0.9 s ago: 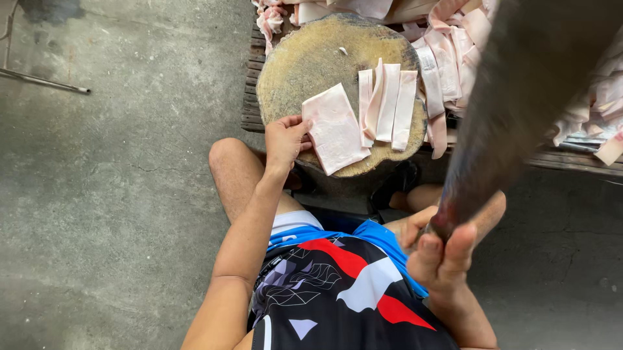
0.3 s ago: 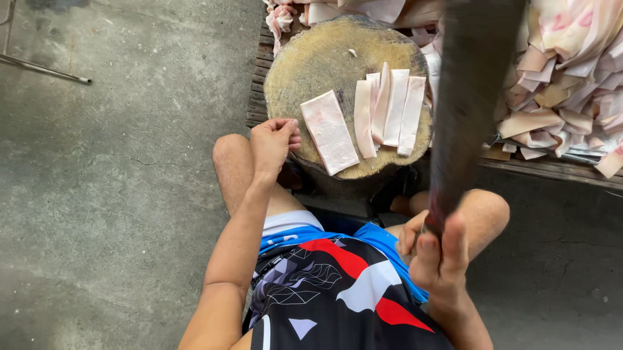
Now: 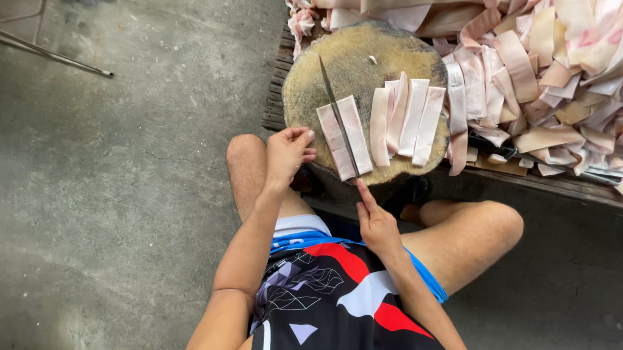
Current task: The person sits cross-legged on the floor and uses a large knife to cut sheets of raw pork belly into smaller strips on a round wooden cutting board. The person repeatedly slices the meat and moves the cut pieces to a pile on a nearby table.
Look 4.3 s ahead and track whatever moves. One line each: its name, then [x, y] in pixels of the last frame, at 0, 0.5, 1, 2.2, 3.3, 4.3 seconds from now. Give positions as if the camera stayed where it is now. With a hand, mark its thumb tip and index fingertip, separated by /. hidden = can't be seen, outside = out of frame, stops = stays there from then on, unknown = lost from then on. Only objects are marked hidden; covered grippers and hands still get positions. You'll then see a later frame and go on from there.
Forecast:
large knife: [342, 129] [365, 152] [432, 145] [446, 137] [471, 54] [518, 121]
small rectangular pork piece: [338, 140] [331, 104] [378, 145] [376, 143] hidden hidden
bunch of pork strips: [406, 120] [406, 120] [406, 120] [365, 127] hidden hidden
large pork skin sheet: hidden hidden outside outside outside [488, 4]
left hand: [310, 132]/[311, 131] [333, 108]/[338, 107] [355, 161]/[396, 142] [384, 144]/[382, 143] outside outside
right hand: [355, 201]/[356, 175] [377, 210]/[391, 178] [431, 189]/[427, 196] [441, 191]/[432, 199] [436, 131]/[439, 130] [482, 191]/[483, 191]

